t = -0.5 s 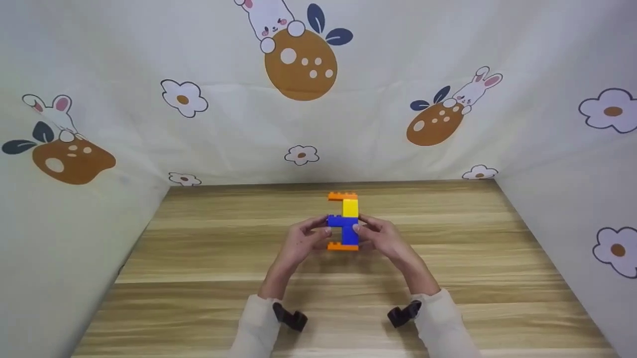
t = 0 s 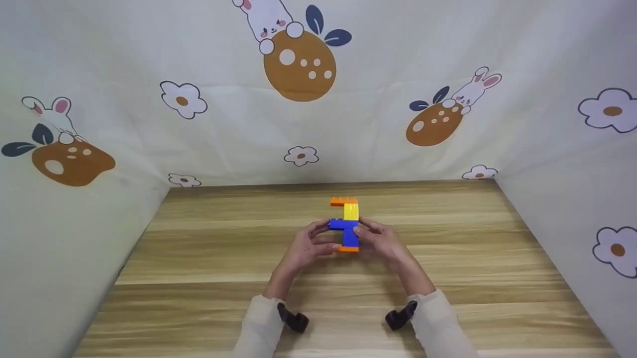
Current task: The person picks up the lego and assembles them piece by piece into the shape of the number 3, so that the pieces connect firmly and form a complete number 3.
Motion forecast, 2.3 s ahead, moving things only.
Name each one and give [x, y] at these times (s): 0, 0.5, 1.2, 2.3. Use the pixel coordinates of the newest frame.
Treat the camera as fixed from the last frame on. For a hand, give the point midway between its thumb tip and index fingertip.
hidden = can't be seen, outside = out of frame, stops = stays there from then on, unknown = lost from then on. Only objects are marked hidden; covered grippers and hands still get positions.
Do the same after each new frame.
right hand: [352, 227] [350, 236] [348, 244] [348, 246]

